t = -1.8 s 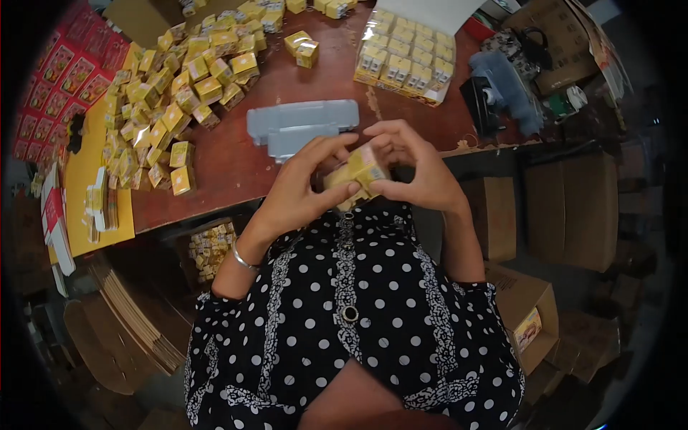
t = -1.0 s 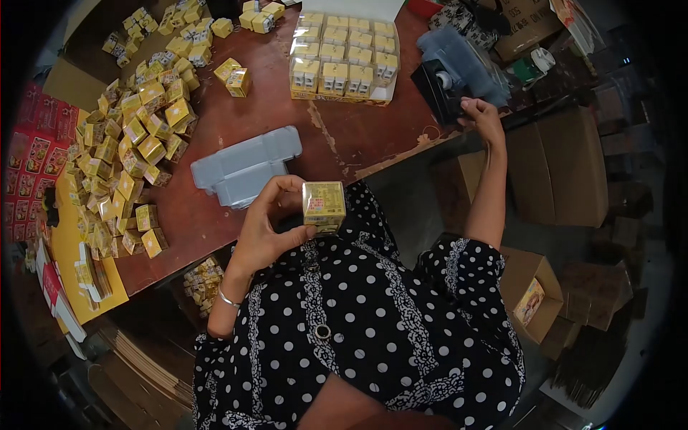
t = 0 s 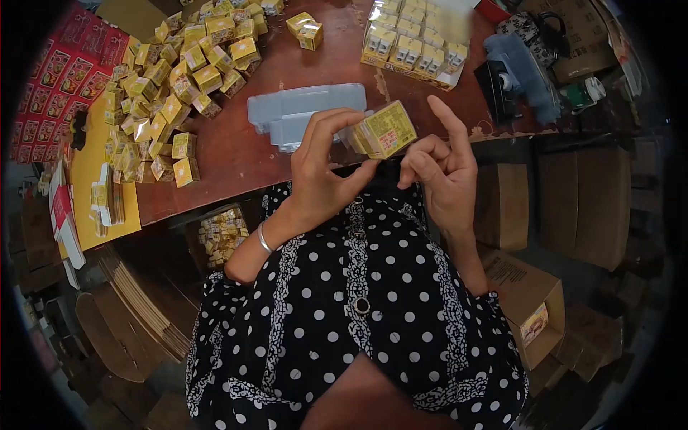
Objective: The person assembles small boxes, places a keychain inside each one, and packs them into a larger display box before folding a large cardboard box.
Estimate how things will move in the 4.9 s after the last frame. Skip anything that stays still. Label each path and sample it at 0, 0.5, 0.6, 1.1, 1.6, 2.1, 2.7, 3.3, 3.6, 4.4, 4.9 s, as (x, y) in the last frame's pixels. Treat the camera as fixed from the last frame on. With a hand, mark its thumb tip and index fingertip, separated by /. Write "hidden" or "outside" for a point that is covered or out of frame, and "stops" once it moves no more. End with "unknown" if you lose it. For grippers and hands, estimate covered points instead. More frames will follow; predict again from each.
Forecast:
small clear box with yellow contents: (382, 131) (375, 132) (378, 139) (383, 132) (457, 89) (468, 70) (460, 60) hidden hidden hidden hidden
left hand: (370, 156)/(359, 116) (372, 161)/(351, 119) (374, 165)/(355, 123) (365, 157)/(366, 123) (374, 127)/(402, 93) (393, 57)/(388, 28) (390, 58)/(391, 29) (388, 63)/(394, 28) outside (393, 61)/(412, 21) (388, 53)/(408, 22)
right hand: (414, 152)/(430, 101) (404, 135)/(429, 97) (393, 147)/(400, 119) (444, 89)/(408, 93) (473, 98)/(477, 67) (475, 87)/(486, 63) (462, 76)/(469, 43) (447, 80)/(458, 46) outside/(502, 0) (431, 79)/(441, 28) (433, 74)/(442, 30)

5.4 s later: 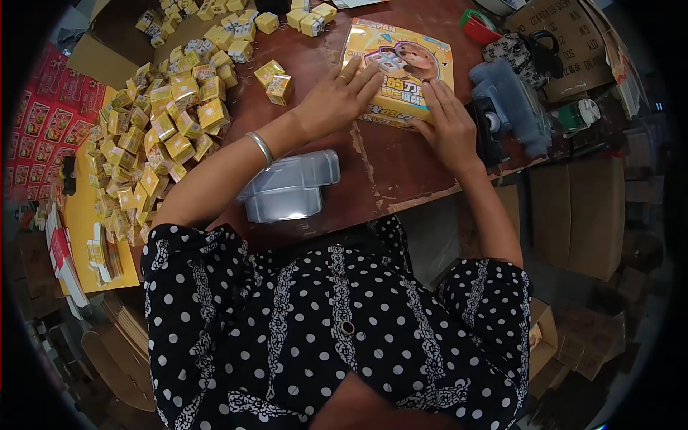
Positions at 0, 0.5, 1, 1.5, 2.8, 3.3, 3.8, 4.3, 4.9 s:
filled yellow display box: (397, 73) (399, 73) (400, 75) (399, 76) (399, 76) (400, 74) (399, 73) (419, 32) (451, 16)
left hand: (364, 109)/(381, 74) (380, 120)/(397, 84) (378, 105)/(394, 81) (378, 107)/(395, 81) (381, 106)/(394, 82) (378, 104)/(393, 79) (376, 105)/(396, 81) (412, 53)/(428, 35) (446, 28)/(461, 14)
right hand: (415, 118)/(425, 83) (415, 122)/(428, 90) (505, 145)/(500, 149) (516, 151)/(510, 151) (396, 126)/(404, 130) (394, 115)/(403, 132) (390, 125)/(409, 137) (414, 103)/(423, 89) (414, 104)/(416, 97)

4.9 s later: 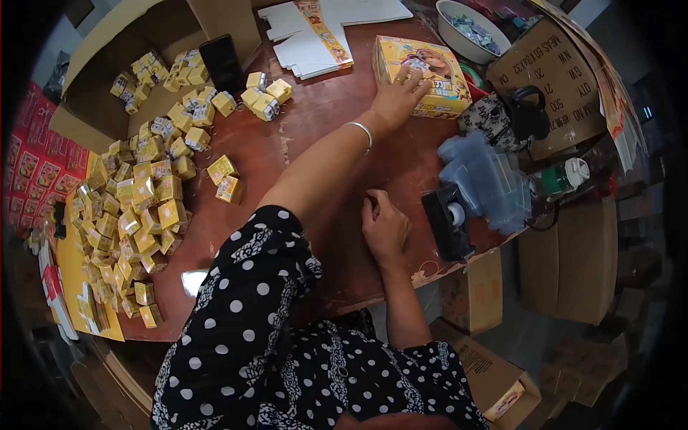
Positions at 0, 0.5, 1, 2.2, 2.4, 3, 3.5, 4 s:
left hand: (412, 99)/(430, 80) (347, 72)/(329, 45) (339, 64)/(327, 56) unknown

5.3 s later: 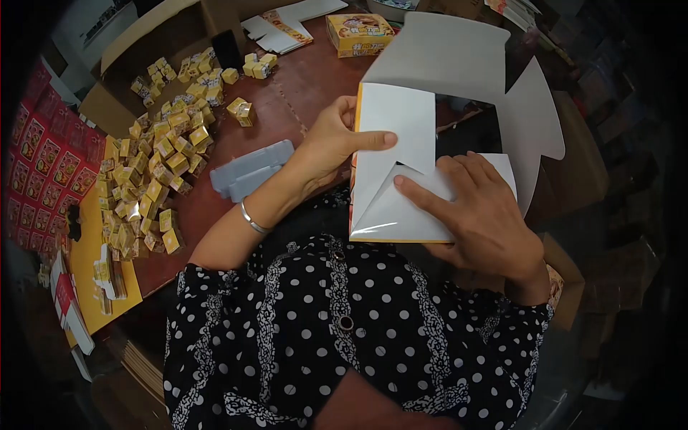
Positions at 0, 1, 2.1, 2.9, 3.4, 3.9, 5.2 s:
empty yellow and white folding display box: (435, 161) (405, 180) (385, 183) (378, 201) (401, 184) outside (310, 70)
bunch of yellow and white keychains: (259, 66) (259, 66) (259, 66) (259, 66) (259, 66) (259, 66) (244, 87)
left hand: (398, 139)/(380, 107) (349, 139)/(352, 120) (344, 162)/(349, 150) (338, 173)/(349, 169) (343, 147)/(371, 157) (281, 45)/(288, 36) (260, 90)/(261, 83)
right hand: (437, 236)/(402, 181) (466, 148)/(468, 99) (405, 184)/(374, 104) (402, 199)/(389, 134) (450, 112)/(440, 98) outside (329, 120)/(327, 116)

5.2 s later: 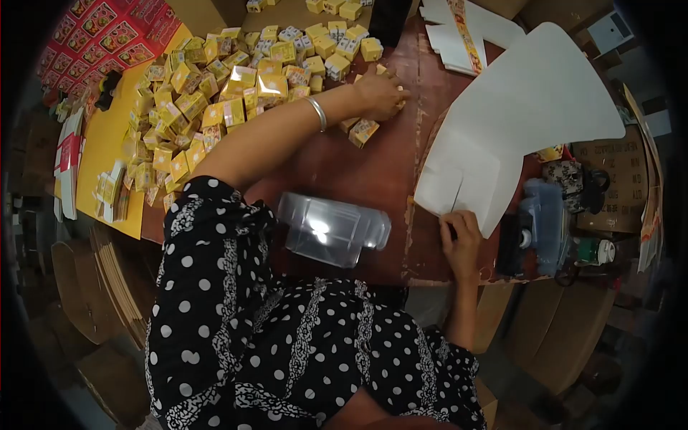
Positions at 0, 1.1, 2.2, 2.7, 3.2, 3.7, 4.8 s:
empty yellow and white folding display box: (478, 167) (462, 188) stops
clear plastic folding box: hidden (338, 212) (293, 282) (252, 250) (264, 252) (277, 267) (297, 309)
small yellow cardboard box: (363, 132) (363, 132) (363, 132) (350, 147) (346, 164) (293, 237) (308, 289)
bunch of yellow and white keychains: (382, 84) (350, 107) stops
left hand: (398, 109)/(405, 97) (320, 211)/(323, 194) (288, 286)/(297, 254) (229, 247)/(258, 228) (248, 260)/(249, 224) (277, 281)/(269, 237) (290, 305)/(286, 280)
right hand: (445, 222)/(448, 220) (404, 263)/(406, 250) (392, 207)/(394, 194) (347, 147)/(360, 137) (343, 180)/(335, 151) (301, 263)/(274, 241) (310, 295)/(320, 291)

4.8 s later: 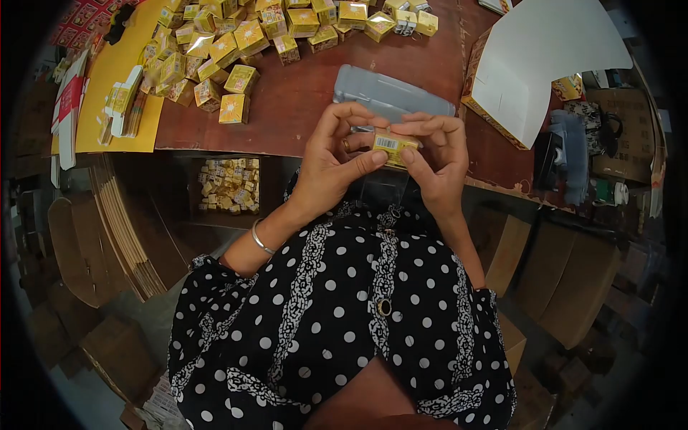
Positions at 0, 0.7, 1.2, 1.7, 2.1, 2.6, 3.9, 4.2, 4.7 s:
clear plastic folding box: (390, 164) (386, 201) (388, 202) (358, 162) (335, 128) (360, 121) (431, 187) (405, 171) (402, 156)
small yellow cardboard box: (394, 149) (388, 193) (388, 194) (340, 169) (331, 143) (359, 133) (419, 200) (400, 185) (397, 169)
yellow and white block keychain: (427, 23) (427, 23) (427, 23) (427, 23) (427, 22) (451, 39) (453, 91) (474, 90) (435, 104)
left hand: (384, 156)/(380, 126) (385, 176)/(385, 169) (372, 200)/(385, 182) (341, 185)/(372, 124) (329, 150)/(337, 100) (332, 119)/(349, 77) (399, 225)/(429, 151) (379, 204)/(400, 132) (398, 171)/(389, 107)
right hand: (407, 145)/(417, 141) (397, 174)/(406, 171) (395, 204)/(404, 186) (413, 138)/(394, 120) (426, 27)/(428, 10) (457, 60)/(455, 22) (458, 119)/(475, 80) (485, 123)/(497, 75) (434, 136)/(465, 91)

